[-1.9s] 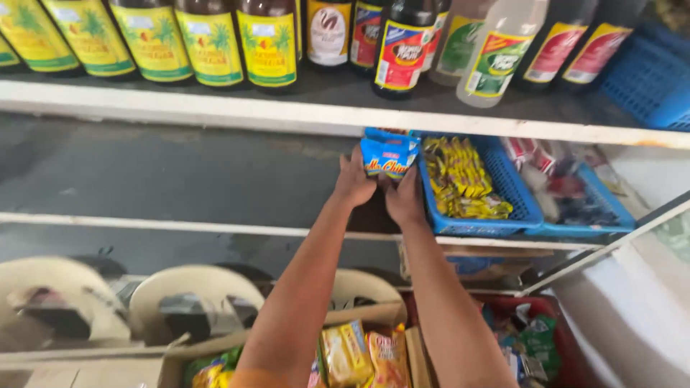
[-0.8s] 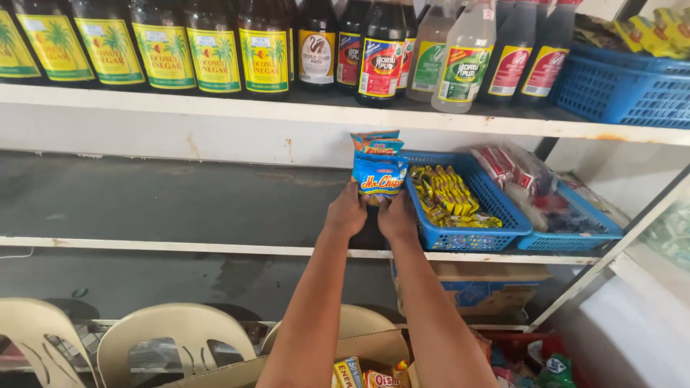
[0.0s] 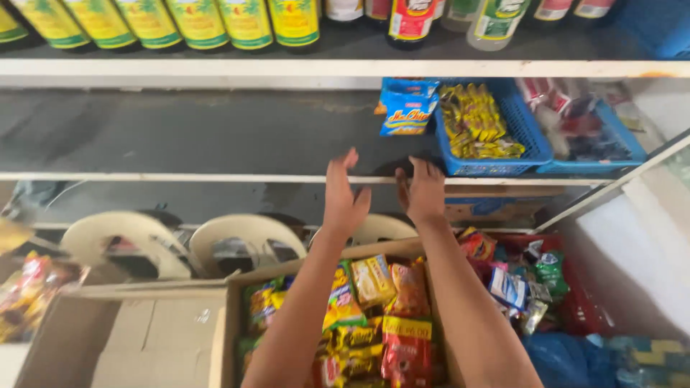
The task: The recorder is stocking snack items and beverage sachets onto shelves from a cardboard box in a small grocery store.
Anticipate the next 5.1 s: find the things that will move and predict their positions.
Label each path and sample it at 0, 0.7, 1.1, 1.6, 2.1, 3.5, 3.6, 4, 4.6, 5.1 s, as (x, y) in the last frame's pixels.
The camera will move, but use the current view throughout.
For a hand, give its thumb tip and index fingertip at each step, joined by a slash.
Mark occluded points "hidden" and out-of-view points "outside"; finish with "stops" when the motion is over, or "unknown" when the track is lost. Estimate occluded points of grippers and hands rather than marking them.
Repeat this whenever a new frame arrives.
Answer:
green Super Crunch bag: hidden (267, 347) (255, 339) (264, 343) (245, 348) (319, 301) (322, 295) (318, 274) (297, 279) (306, 279)
green Super Crunch bag: hidden (268, 297) (268, 297) (268, 297) (268, 297) (301, 295) (304, 287) (302, 264) (280, 262) (295, 270)
green Super Crunch bag: hidden hidden hidden hidden hidden (222, 269) (199, 271) (193, 260) (223, 257) (257, 271)
left hand: (364, 188)/(353, 152) (261, 358)/(256, 335) (259, 357)/(242, 329) (263, 370)/(269, 368) (213, 346)/(225, 337) (220, 300)/(211, 288) (208, 302)/(196, 279) (195, 273)/(201, 256) (236, 278)/(231, 253) (250, 266)/(249, 272)
right hand: (397, 173)/(410, 156) (328, 340)/(329, 341) (289, 364)/(300, 349) (265, 369)/(276, 375) (253, 359)/(260, 363) (316, 304)/(314, 297) (318, 300)/(311, 290) (316, 283)/(308, 264) (292, 287)/(289, 272) (300, 283)/(301, 269)

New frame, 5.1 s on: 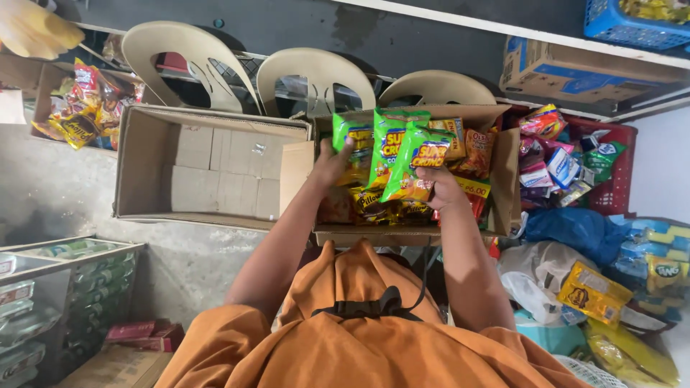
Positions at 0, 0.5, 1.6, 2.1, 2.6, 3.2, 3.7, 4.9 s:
green Super Crunch bag: (418, 164) (424, 174) (407, 166) (416, 163) (448, 122) outside outside outside
green Super Crunch bag: (391, 145) (399, 155) (384, 150) (390, 144) (419, 95) outside outside outside
green Super Crunch bag: (354, 142) (338, 140) (350, 144) (354, 152) (379, 99) outside outside outside
green Super Crunch bag: hidden hidden hidden (331, 144) (363, 87) outside outside outside
left hand: (351, 139)/(340, 140) (354, 153)/(351, 154) (360, 165)/(354, 153) (357, 178)/(338, 144) (374, 127)/(362, 92) outside outside outside
right hand: (418, 171)/(410, 152) (426, 181)/(417, 167) (408, 170)/(397, 162) (420, 169)/(406, 157) (457, 136)/(451, 133) outside outside outside

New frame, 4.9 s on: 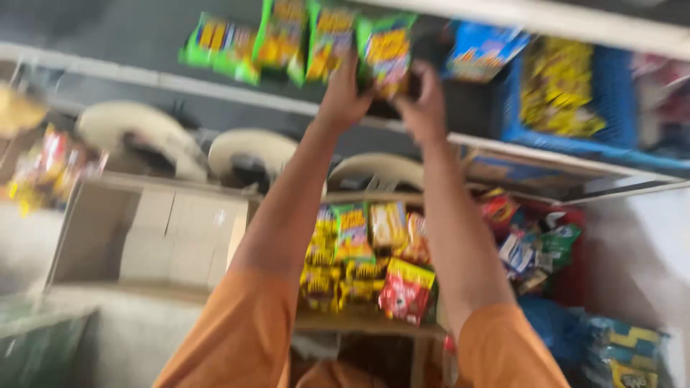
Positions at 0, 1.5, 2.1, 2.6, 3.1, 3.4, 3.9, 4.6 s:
green Super Crunch bag: (386, 54) (375, 42) (379, 41) (382, 28) outside outside outside outside
left hand: (372, 92)/(353, 57) (359, 86)/(352, 30) (362, 79)/(350, 30) (360, 62)/(355, 12) (380, 8)/outside outside outside (410, 4)/outside
right hand: (388, 93)/(402, 69) (385, 85)/(400, 56) (381, 80)/(404, 51) (385, 66)/(405, 38) (398, 30)/(410, 12) (405, 4)/outside (397, 33)/(409, 2) (400, 52)/(425, 13)

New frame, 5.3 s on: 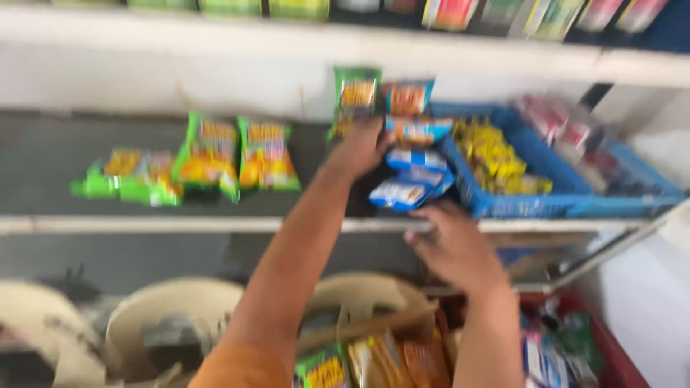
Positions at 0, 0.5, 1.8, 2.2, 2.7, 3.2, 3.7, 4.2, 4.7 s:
blue Mr. Chips bag: (405, 193) (417, 151) (426, 137) (418, 143) stops
second blue chips bag: (416, 164) (430, 130) (419, 117) stops
green Super Crunch bag: (267, 154) (267, 154) (267, 154) (267, 154) (313, 110) (360, 111) (353, 108) (343, 104) (368, 110)
green Super Crunch bag: (209, 154) (209, 154) (209, 154) (209, 154) (209, 154) (209, 154) (209, 154) (209, 154) (248, 155)
left hand: (393, 134)/(388, 115) (407, 152)/(405, 123) (392, 142)/(386, 126) (311, 150)/(297, 134) (318, 139)/(289, 111) (350, 139)/(327, 114) (344, 136)/(333, 116) (327, 130)/(312, 106) (243, 163)/(220, 149)
right hand: (408, 236)/(414, 210) (403, 161)/(424, 153) (406, 168)/(417, 156) (359, 172)/(371, 176) (337, 150)/(334, 124) (350, 147)/(370, 124) (345, 161)/(346, 136) (333, 156)/(338, 127) (269, 168)/(271, 170)

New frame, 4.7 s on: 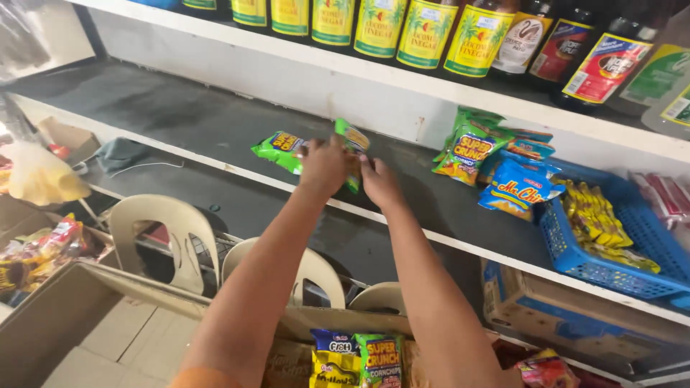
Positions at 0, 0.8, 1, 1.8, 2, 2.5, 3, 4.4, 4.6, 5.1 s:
green Super Crunch bag: (350, 151) (450, 152) (453, 154) (461, 142) (458, 149) (449, 165) stops
green Super Crunch bag: (280, 150) (280, 150) (280, 150) (280, 150) (280, 150) (280, 150) (259, 131) (485, 113) (493, 109) (503, 102)
left hand: (348, 156)/(332, 141) (436, 171)/(435, 143) (438, 171)/(435, 138) (447, 165)/(436, 130) (443, 172)/(423, 141) (425, 181)/(409, 139) (247, 133)/(204, 125) (437, 176)/(436, 141) (436, 174)/(433, 142) (442, 185)/(419, 149)
right hand: (364, 166)/(365, 169) (445, 190)/(469, 154) (442, 181)/(462, 150) (458, 178)/(467, 135) (454, 187)/(466, 142) (426, 181)/(456, 156) (302, 134)/(310, 133) (459, 181)/(480, 164) (458, 178)/(483, 167) (463, 193)/(475, 184)

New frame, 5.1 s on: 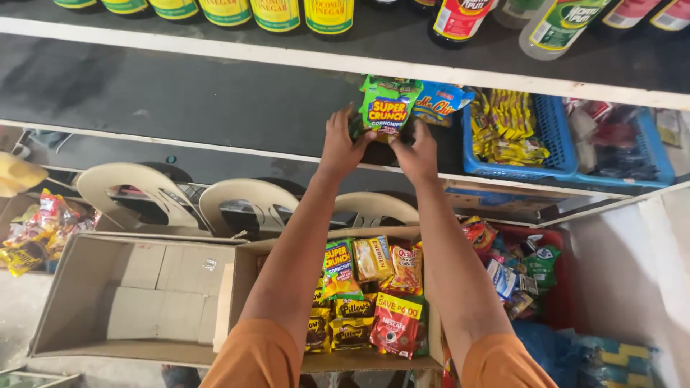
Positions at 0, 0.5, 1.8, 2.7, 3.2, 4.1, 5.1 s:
green Super Crunch bag: (388, 112) (358, 109) (358, 109) (358, 109) hidden hidden hidden
green Super Crunch bag: (339, 269) (339, 269) (372, 168) (374, 124) (388, 153) stops
Oishi prawn crackers bag: (403, 268) (403, 268) (403, 268) (403, 268) (403, 268) (412, 257) (396, 258)
yellow Energen sachet pack: (372, 259) (372, 259) (372, 259) (372, 259) (372, 259) (374, 247) (391, 290)
left hand: (375, 134)/(352, 103) (347, 225)/(342, 216) (361, 182)/(352, 158) (356, 140)/(340, 123) (348, 288)/(347, 275) (377, 259)/(362, 242) (384, 235)/(386, 226)
right hand: (392, 136)/(403, 123) (380, 212)/(382, 206) (371, 190)/(384, 170) (372, 152)/(397, 136) (408, 277)/(411, 269) (403, 273)/(424, 263) (413, 247)/(410, 234)

